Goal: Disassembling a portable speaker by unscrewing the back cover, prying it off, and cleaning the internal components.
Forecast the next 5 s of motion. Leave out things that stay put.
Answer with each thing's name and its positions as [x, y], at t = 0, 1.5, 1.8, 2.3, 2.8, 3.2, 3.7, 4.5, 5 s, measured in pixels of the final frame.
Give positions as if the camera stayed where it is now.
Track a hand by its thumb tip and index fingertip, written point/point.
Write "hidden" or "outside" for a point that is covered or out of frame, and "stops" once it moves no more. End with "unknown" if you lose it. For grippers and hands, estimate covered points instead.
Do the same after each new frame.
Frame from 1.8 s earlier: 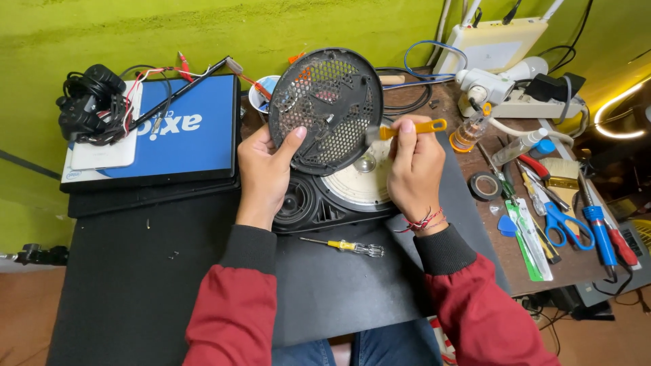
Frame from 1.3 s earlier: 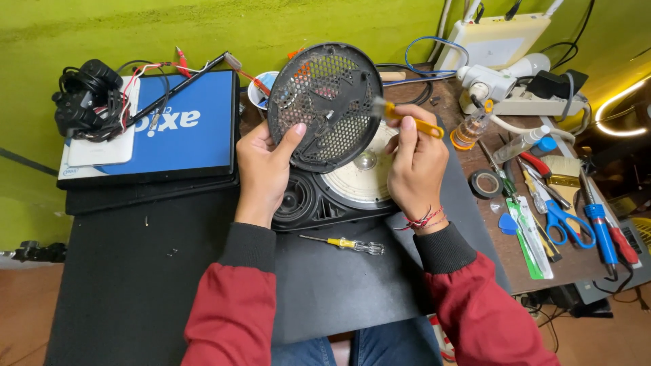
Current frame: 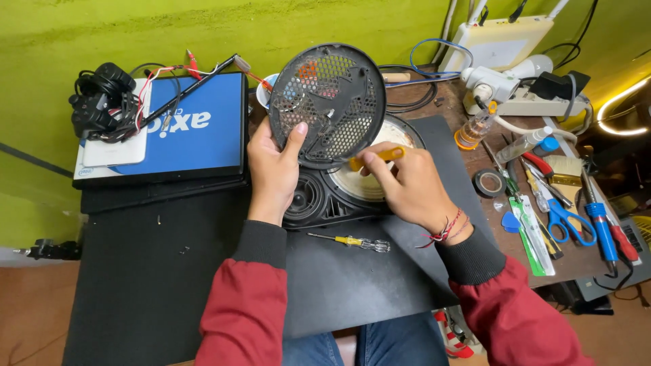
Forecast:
small orange-handled brush: [374, 158] [412, 127] [393, 141] [409, 107] [399, 119] [406, 92] [416, 96] [401, 131] [396, 133]
right hand: [367, 152]/[357, 157] [409, 122]/[400, 115] [382, 136]/[375, 131] [405, 103]/[397, 94] [395, 115]/[396, 114] [401, 85]/[396, 85] [414, 86]/[406, 84] [391, 126]/[386, 126] [391, 126]/[383, 123]

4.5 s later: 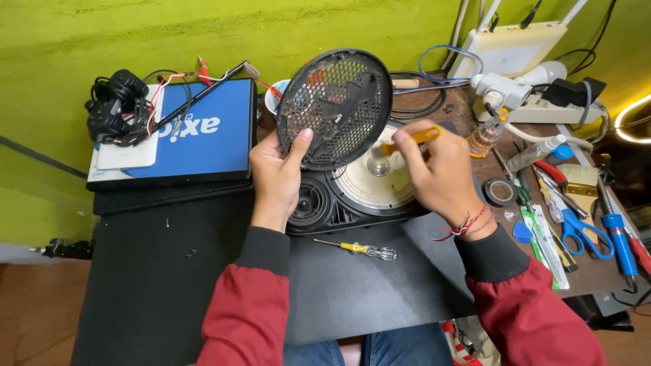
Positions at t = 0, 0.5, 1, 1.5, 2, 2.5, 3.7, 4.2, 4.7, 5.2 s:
round black speaker grille: [335, 110] [335, 109] [340, 112] [344, 111] [348, 110] [353, 113] stops
small orange-handled brush: [409, 140] [404, 142] [360, 144] [344, 176] [341, 171] [349, 161] [375, 143] [349, 146] [335, 141] [346, 146]
left hand: [308, 128]/[306, 121] [306, 128]/[305, 120] [303, 127]/[310, 129] [299, 117]/[313, 137] [295, 129]/[307, 136] [295, 129]/[303, 122] stops
right hand: [399, 135]/[394, 135] [399, 135]/[391, 132] [355, 142]/[348, 133] [340, 168]/[335, 169] [335, 167]/[328, 171] [343, 159]/[338, 160] [370, 135]/[359, 138] [341, 142]/[330, 136] [323, 139]/[312, 135] [335, 142]/[325, 140]

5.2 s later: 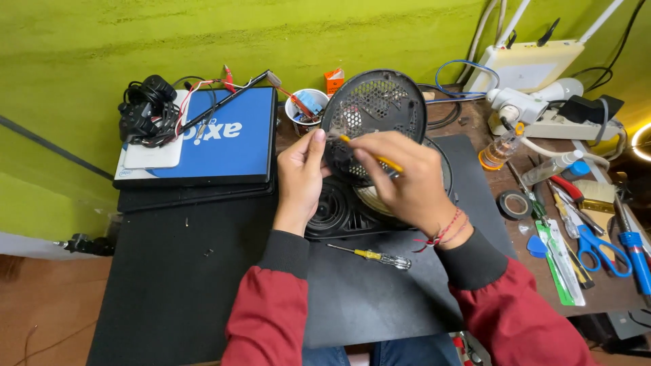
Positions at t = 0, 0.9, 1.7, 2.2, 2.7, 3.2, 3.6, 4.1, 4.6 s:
small orange-handled brush: [366, 151] [462, 121] [486, 130] [454, 112] [450, 128] [447, 135] [459, 133] [482, 140] [453, 171]
right hand: [356, 148]/[346, 145] [465, 114]/[450, 112] [489, 117]/[457, 122] [440, 118]/[419, 114] [421, 151]/[422, 139] [416, 146]/[433, 166] [431, 143]/[433, 147] [471, 158]/[476, 166] [461, 179]/[468, 171]

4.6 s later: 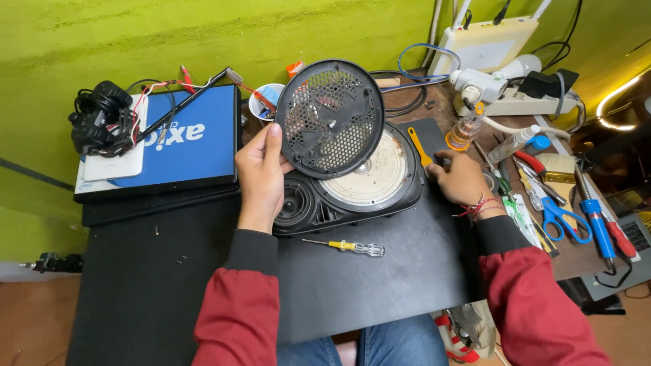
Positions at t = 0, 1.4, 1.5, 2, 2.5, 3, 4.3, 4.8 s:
round black speaker grille: [330, 119] [325, 118] [319, 115] [318, 120] [316, 115] [310, 133] [306, 124] [321, 122]
red toothbrush: [253, 93] [253, 93] [253, 93] [253, 93] [253, 93] [253, 93] [241, 27] [353, 61]
left hand: [273, 128]/[281, 117] [268, 127]/[280, 121] [262, 128]/[274, 122] [256, 129]/[265, 120] [257, 132]/[265, 123] [265, 132]/[270, 124] [273, 135]/[269, 122] [274, 132]/[269, 112]
right hand: [431, 163]/[437, 155] [381, 134]/[383, 121] [381, 133]/[382, 121] [377, 122]/[375, 106] [371, 108]/[369, 93] [252, 79]/[251, 72] [240, 2]/[223, 1] [365, 77]/[356, 67]

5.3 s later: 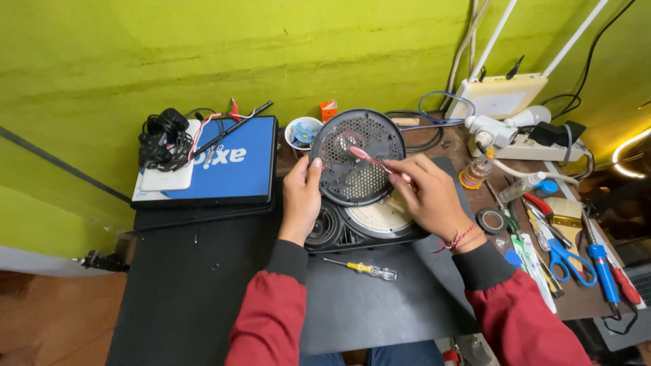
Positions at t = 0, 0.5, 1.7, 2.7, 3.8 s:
red toothbrush: [380, 166] [387, 146] [348, 173] [381, 140] [366, 132]
right hand: [391, 176]/[385, 162] [395, 155]/[390, 139] [362, 184]/[354, 174] [389, 152]/[384, 137] [378, 143]/[374, 136]

